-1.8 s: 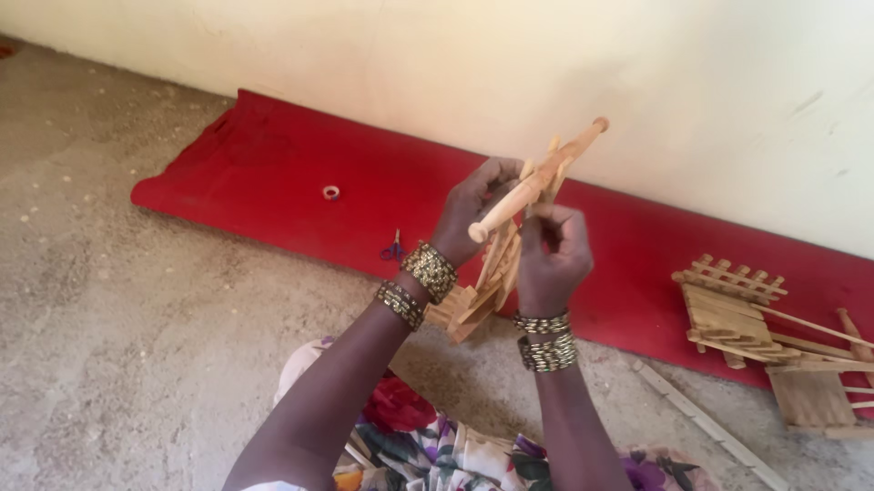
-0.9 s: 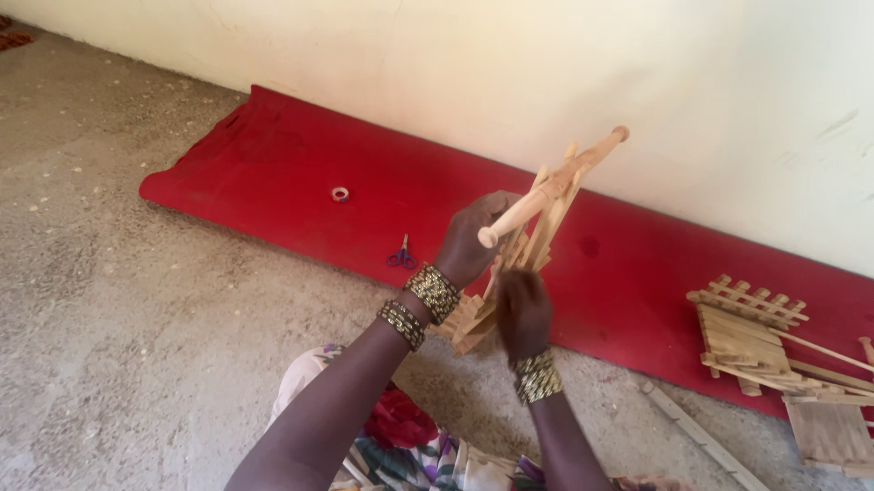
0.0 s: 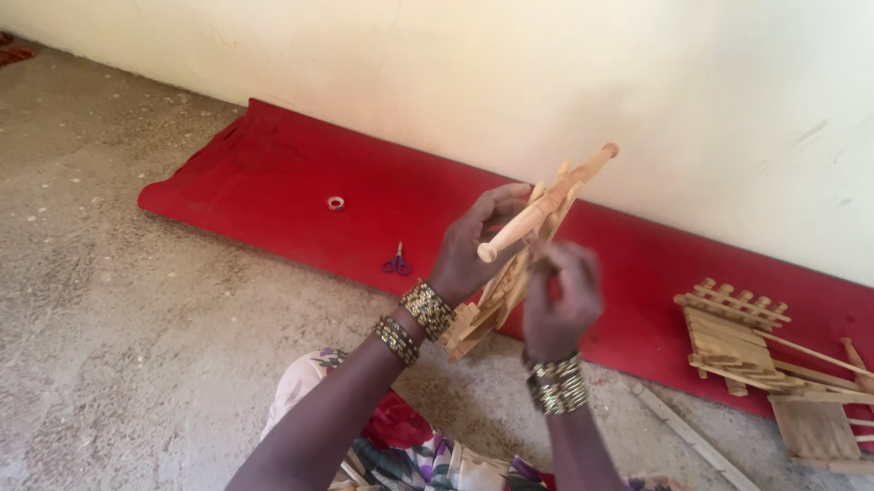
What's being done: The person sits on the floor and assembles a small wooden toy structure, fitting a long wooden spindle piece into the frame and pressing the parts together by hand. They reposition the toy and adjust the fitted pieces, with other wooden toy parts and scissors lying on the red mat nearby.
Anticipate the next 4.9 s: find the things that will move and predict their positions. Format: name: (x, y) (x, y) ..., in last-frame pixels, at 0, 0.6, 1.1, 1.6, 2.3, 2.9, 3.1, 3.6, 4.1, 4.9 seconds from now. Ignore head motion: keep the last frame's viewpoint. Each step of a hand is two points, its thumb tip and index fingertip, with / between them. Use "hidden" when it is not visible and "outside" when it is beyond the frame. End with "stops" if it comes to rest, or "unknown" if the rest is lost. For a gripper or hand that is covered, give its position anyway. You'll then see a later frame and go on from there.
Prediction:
left hand: (530, 241)/(524, 190) (504, 254)/(501, 222) (508, 261)/(500, 239) (508, 260)/(498, 240) (536, 244)/(538, 190) (541, 218)/(543, 196) (535, 225)/(536, 198) (543, 228)/(542, 173) (538, 225)/(544, 170) (568, 234)/(564, 172)
right hand: (544, 259)/(544, 250) (552, 205)/(551, 203) (572, 201)/(563, 202) (555, 215)/(544, 211) (591, 202)/(591, 203) (601, 163)/(595, 165) (613, 159)/(602, 160) (619, 164)/(599, 170) (610, 171)/(604, 165) (603, 186)/(600, 174)

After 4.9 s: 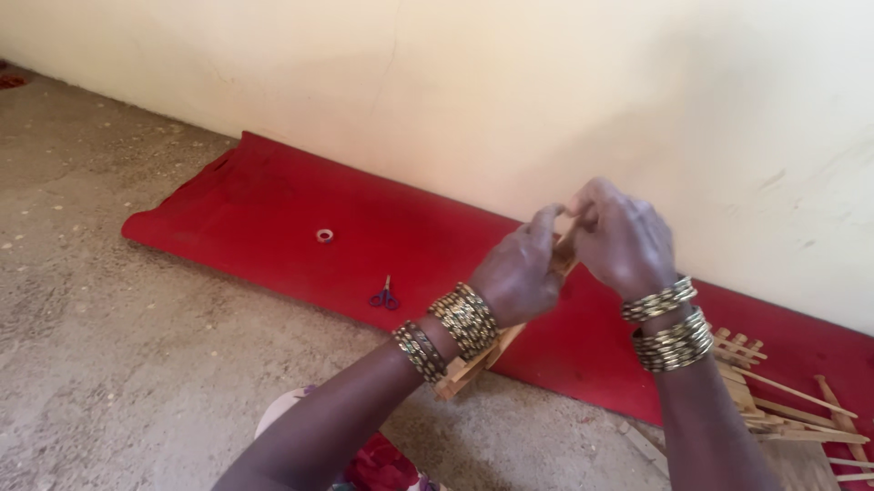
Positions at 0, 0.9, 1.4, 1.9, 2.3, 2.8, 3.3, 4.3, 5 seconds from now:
wooden toy cart with spindle yoke: (501, 334) (498, 324) (495, 318) (493, 318) (494, 317) (495, 317) (496, 318) (489, 296) (492, 308)
left hand: (554, 272)/(549, 212) (547, 262)/(552, 213) (521, 263)/(545, 216) (518, 264)/(544, 219) (522, 263)/(546, 219) (525, 259)/(554, 215) (523, 261)/(547, 217) (481, 322)/(474, 324) (482, 333)/(475, 325)
right hand: (586, 225)/(583, 214) (552, 249)/(561, 247) (536, 265)/(545, 255) (536, 270)/(539, 264) (539, 270)/(537, 266) (500, 341)/(499, 336) (531, 283)/(532, 278) (498, 327)/(500, 325) (504, 333)/(505, 330)

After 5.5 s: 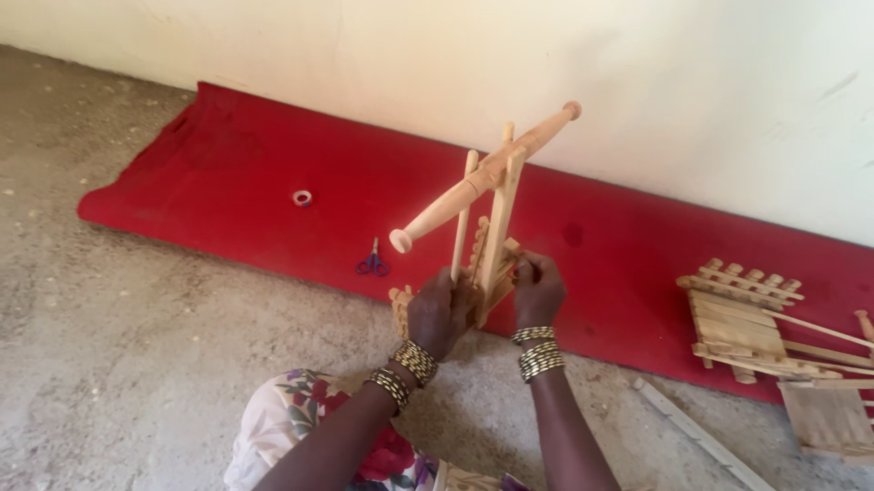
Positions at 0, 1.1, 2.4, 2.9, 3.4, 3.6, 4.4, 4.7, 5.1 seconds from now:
wooden toy cart with spindle yoke: (483, 266) (476, 267) (464, 256) (483, 304) (482, 318) (482, 321) stops
left hand: (467, 282)/(463, 276) (455, 267)/(467, 266) (479, 259)/(477, 250) (531, 332)/(540, 315) (544, 311)/(534, 325) (539, 294)/(539, 316) (461, 354)/(452, 334) (462, 359)/(454, 344) (469, 362)/(460, 352)
right hand: (525, 259)/(526, 257) (482, 301)/(486, 294) (498, 274)/(496, 271) (544, 316)/(533, 316) (546, 348)/(543, 337) (541, 348)/(536, 340) (507, 322)/(509, 325) (481, 325)/(482, 327) (459, 308)/(458, 303)

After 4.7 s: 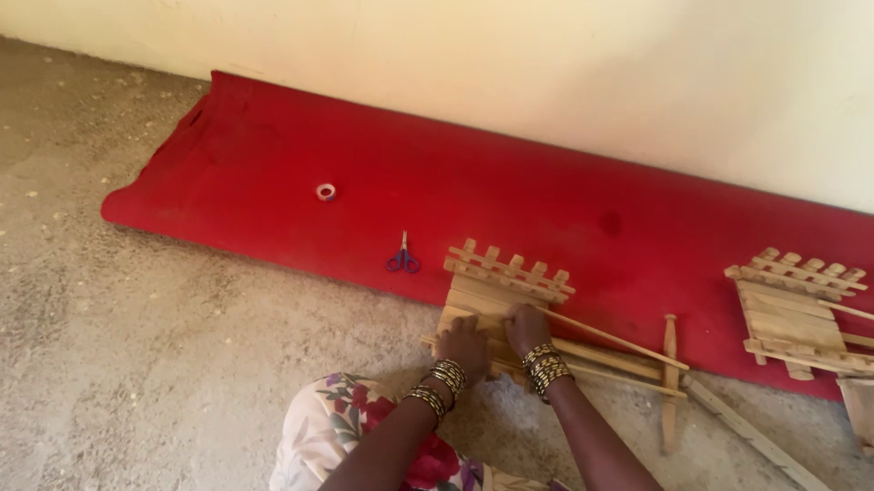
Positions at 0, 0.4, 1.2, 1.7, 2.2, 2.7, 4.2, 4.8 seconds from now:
left hand: (491, 350)/(481, 334) (499, 354)/(489, 344) (482, 333)/(485, 290) (474, 309)/(473, 301) (476, 314)/(474, 326) (486, 361)/(477, 333) (515, 384)/(502, 345) (524, 386)/(508, 339)
right hand: (509, 315)/(509, 317) (486, 298)/(485, 293) (494, 321)/(485, 310) (516, 327)/(516, 328) (479, 337)/(479, 338) (482, 339)/(478, 340) (497, 342)/(499, 341) (547, 330)/(541, 328)

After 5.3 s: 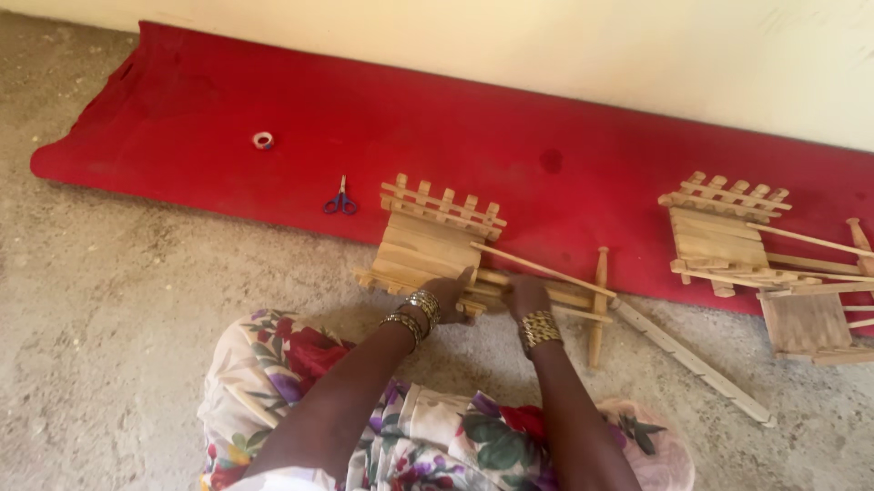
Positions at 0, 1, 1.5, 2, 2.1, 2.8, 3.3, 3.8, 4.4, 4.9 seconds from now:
left hand: (470, 326)/(468, 264) (474, 317)/(470, 296) (479, 331)/(474, 267) (479, 332)/(470, 265) (477, 334)/(470, 268) (483, 336)/(473, 269) (484, 340)/(474, 272) (512, 292)/(503, 249) (503, 282)/(501, 243) (493, 275)/(489, 244)
right hand: (501, 292)/(504, 292) (598, 291)/(601, 297) (494, 262)/(499, 272) (558, 286)/(568, 287) (573, 279)/(579, 275) (532, 250)/(532, 245) (504, 250)/(502, 254) (565, 261)/(568, 269) (574, 266)/(579, 273) (498, 254)/(497, 256)

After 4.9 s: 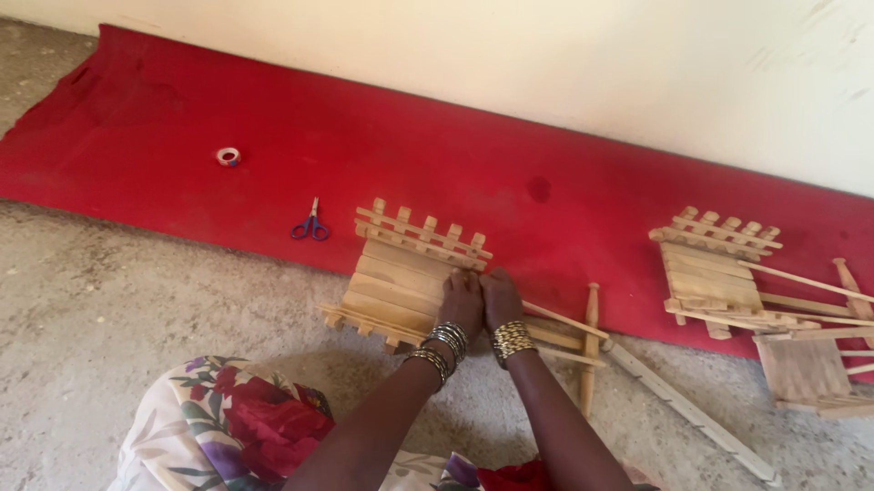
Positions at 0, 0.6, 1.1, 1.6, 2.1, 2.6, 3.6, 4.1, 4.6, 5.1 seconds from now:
left hand: (476, 306)/(471, 273) (481, 305)/(494, 282) (489, 338)/(503, 290) (491, 343)/(482, 314) (479, 334)/(481, 321) (489, 342)/(481, 295) (485, 315)/(483, 289) (483, 295)/(478, 289) (481, 292)/(477, 290) (481, 300)/(476, 295)
right hand: (481, 284)/(481, 286) (567, 306)/(575, 309) (535, 296)/(540, 304) (559, 315)/(574, 322) (499, 324)/(500, 323) (533, 309)/(531, 313) (485, 307)/(483, 303) (466, 300)/(468, 295) (469, 296)/(469, 292) (565, 321)/(572, 322)

